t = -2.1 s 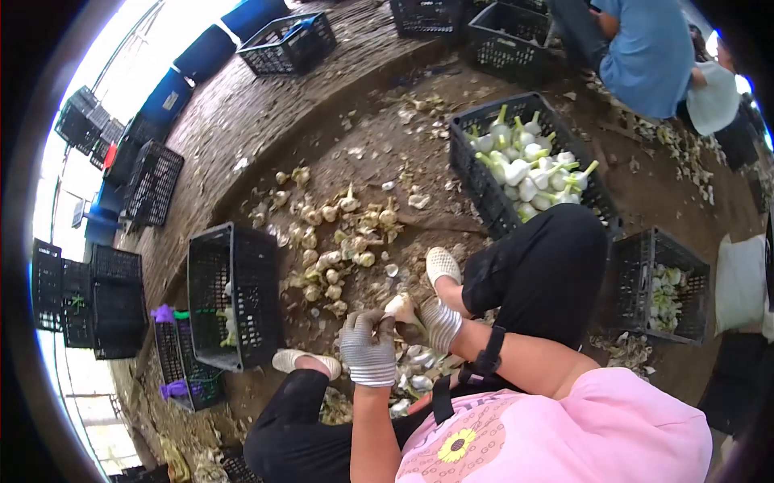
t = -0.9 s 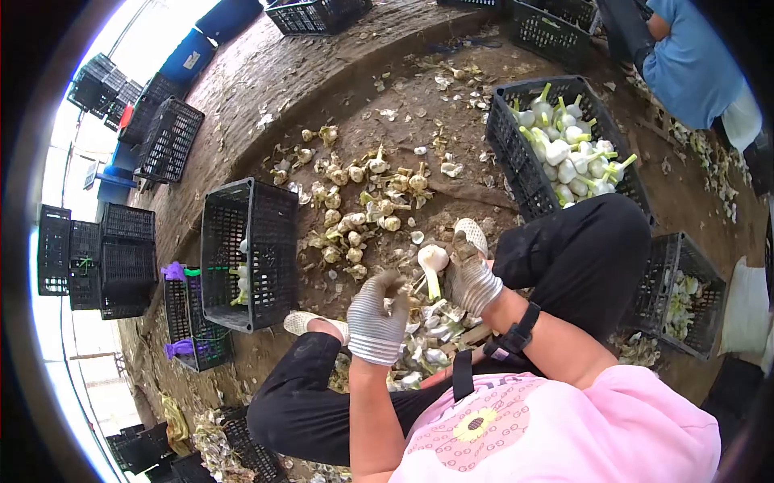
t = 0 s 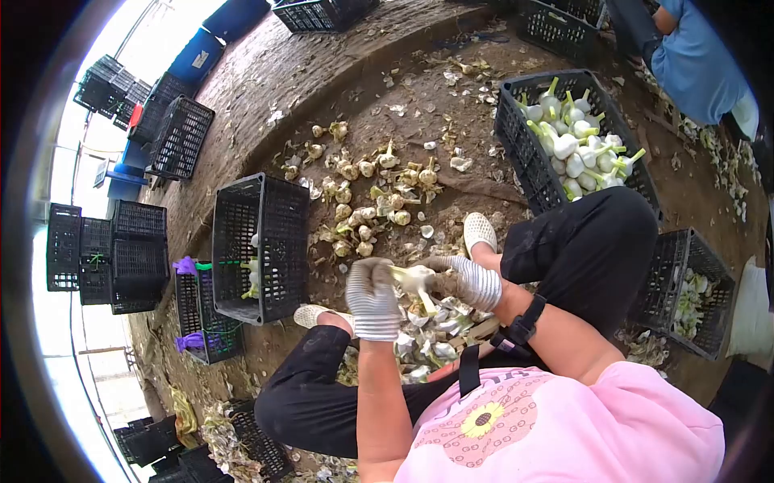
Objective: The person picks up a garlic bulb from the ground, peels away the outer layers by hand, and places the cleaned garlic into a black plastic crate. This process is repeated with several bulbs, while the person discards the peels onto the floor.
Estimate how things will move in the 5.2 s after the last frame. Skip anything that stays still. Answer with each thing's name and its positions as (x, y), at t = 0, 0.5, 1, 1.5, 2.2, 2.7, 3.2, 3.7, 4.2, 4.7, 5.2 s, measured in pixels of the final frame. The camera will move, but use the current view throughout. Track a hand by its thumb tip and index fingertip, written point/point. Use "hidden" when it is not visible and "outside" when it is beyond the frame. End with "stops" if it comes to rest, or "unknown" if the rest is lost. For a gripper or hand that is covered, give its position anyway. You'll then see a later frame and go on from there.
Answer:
garlic bulb with green stem: (417, 280) (427, 257) (411, 269) (436, 170) hidden hidden hidden hidden hidden hidden hidden
garlic bulb with green stem: hidden hidden hidden hidden hidden hidden (390, 266) (397, 282) (398, 285) (386, 289) (390, 283)
left hand: (375, 263)/(379, 263) (390, 298)/(370, 280) (419, 279)/(395, 250) (440, 178)/(437, 168) (338, 191)/(327, 191) (355, 188)/(345, 176) (408, 277)/(379, 251) (401, 293)/(390, 262) (412, 296)/(383, 268) (401, 295)/(378, 273) (391, 286)/(367, 272)
right hand: (428, 280)/(412, 271) (443, 251)/(417, 253) (444, 254)/(410, 264) (456, 238)/(442, 243) (417, 249)/(413, 259) (418, 248)/(417, 251) (407, 246)/(404, 244) (405, 262)/(396, 262) (408, 263)/(398, 261) (402, 277)/(394, 275) (405, 281)/(400, 274)

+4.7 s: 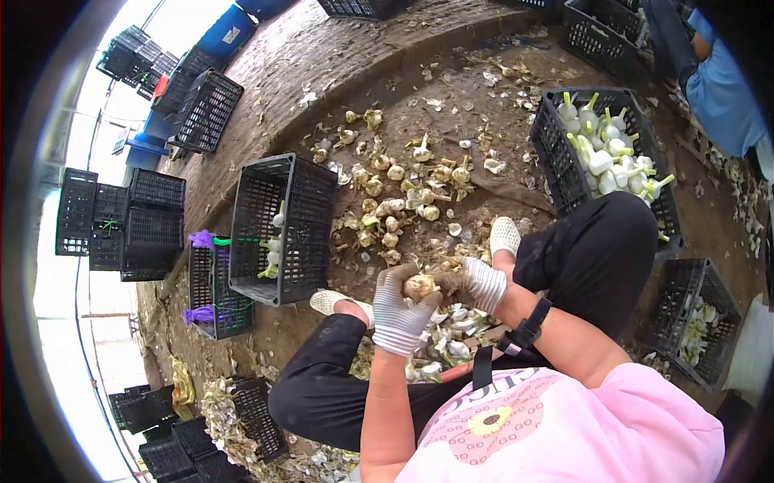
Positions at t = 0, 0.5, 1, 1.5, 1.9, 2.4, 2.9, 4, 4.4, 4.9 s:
garlic bulb with green stem: (420, 286) (424, 280) (426, 287) (392, 313) (438, 291) (426, 291) (441, 268) hidden hidden hidden
garlic bulb with green stem: hidden hidden hidden hidden hidden hidden hidden hidden (442, 262) (444, 285)
left hand: (434, 294)/(414, 270) (427, 285)/(402, 267) (434, 297)/(417, 274) (373, 317)/(383, 286) (425, 301)/(418, 293) (391, 295)/(394, 293) (441, 307)/(427, 288) (408, 185)/(397, 178) (448, 276)/(433, 247) (440, 296)/(439, 269)
right hand: (437, 276)/(427, 272) (440, 280)/(434, 272) (441, 294)/(436, 288) (438, 311)/(425, 293) (441, 309)/(427, 282) (444, 300)/(428, 289) (460, 273)/(446, 270) (467, 245)/(454, 244) (454, 243)/(448, 244) (447, 267)/(443, 268)

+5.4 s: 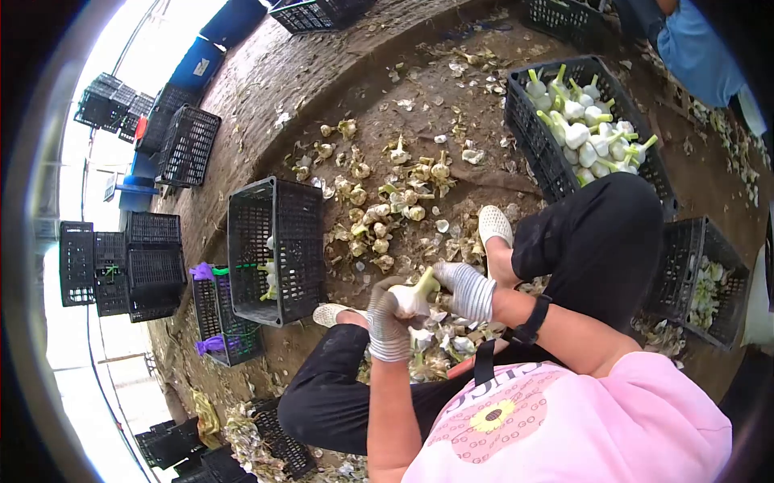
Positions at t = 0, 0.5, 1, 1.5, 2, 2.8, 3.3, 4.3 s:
garlic bulb with green stem: (411, 299) (426, 254) (427, 283) (430, 298) (424, 278) hidden hidden hidden
left hand: (398, 292)/(399, 277) (373, 292)/(392, 285) (417, 304)/(400, 288) (385, 298)/(387, 296) (318, 310)/(325, 301) (401, 253)/(392, 246) (325, 167)/(317, 173) (330, 117)/(320, 117)
right hand: (434, 299)/(427, 285) (438, 256)/(428, 255) (431, 300)/(427, 278) (439, 313)/(422, 291) (439, 289)/(426, 291) (456, 242)/(437, 239) (424, 250)/(422, 254) (413, 214)/(413, 214)

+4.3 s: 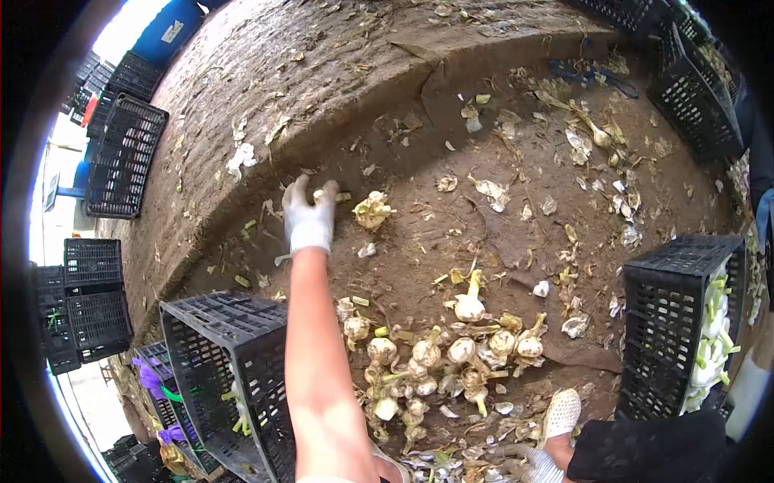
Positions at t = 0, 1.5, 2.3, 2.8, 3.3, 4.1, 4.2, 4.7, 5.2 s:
left hand: (342, 195)/(317, 185) (465, 441)/(449, 420) outside outside outside outside outside outside outside
right hand: (506, 467)/(499, 453) outside outside outside outside outside outside outside outside

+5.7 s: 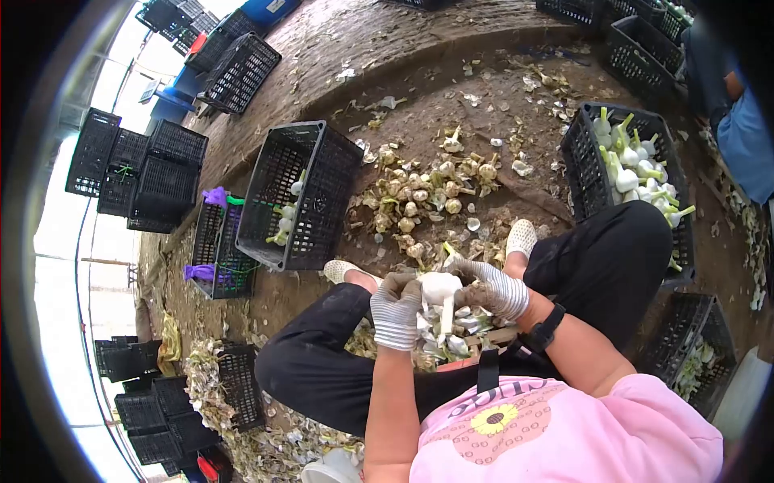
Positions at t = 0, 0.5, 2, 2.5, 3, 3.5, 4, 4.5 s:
garlic bulb with green stem: (440, 289) (458, 286) hidden hidden hidden hidden hidden hidden
garlic bulb with green stem: hidden hidden hidden (448, 241) (461, 266) (460, 273) (454, 273) (453, 272)
left hand: (416, 281)/(417, 281) (374, 269)/(381, 269) (420, 254)/(413, 244) (441, 238)/(433, 231) (477, 277)/(452, 249) (476, 285)/(451, 256) (471, 285)/(446, 256) (465, 273)/(446, 254)
right hand: (456, 299)/(444, 281) (465, 299)/(442, 272) (455, 241)/(449, 240) (453, 249)/(457, 235) (470, 251)/(465, 241) (469, 254)/(459, 249) (468, 265)/(460, 261) (464, 272)/(460, 264)

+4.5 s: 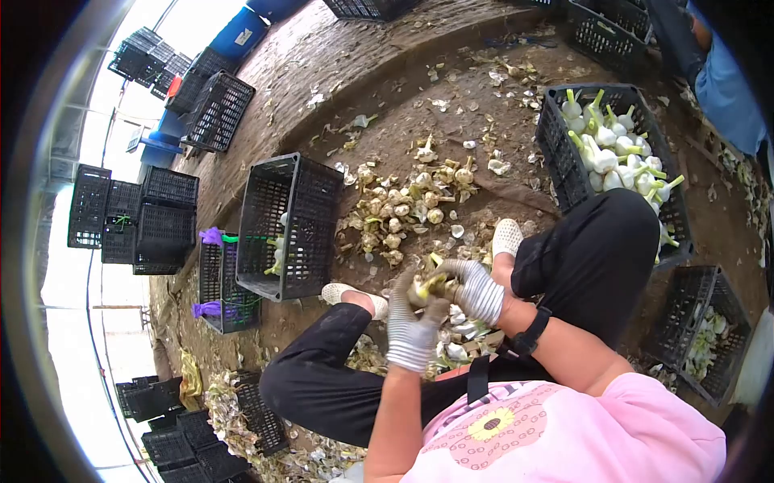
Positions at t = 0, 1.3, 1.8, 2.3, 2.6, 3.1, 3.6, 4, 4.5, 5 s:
garlic bulb with green stem: (422, 291) (429, 296) (428, 285) (429, 297) (430, 289) (429, 282) (435, 281) (433, 280) (431, 272) (468, 229)
left hand: (431, 292)/(414, 273) (410, 300)/(410, 299) (412, 301)/(405, 296) (400, 303)/(396, 297) (414, 301)/(409, 295) (419, 326)/(412, 319) (420, 291)/(415, 285) (397, 279)/(398, 279) (426, 295)/(405, 278) (426, 311)/(419, 299)
right hand: (432, 289)/(429, 281) (430, 307)/(431, 283) (432, 295)/(432, 277) (433, 306)/(426, 282) (430, 302)/(429, 277) (440, 290)/(430, 270) (435, 293)/(435, 265) (445, 285)/(435, 264) (449, 277)/(430, 257) (493, 234)/(472, 219)

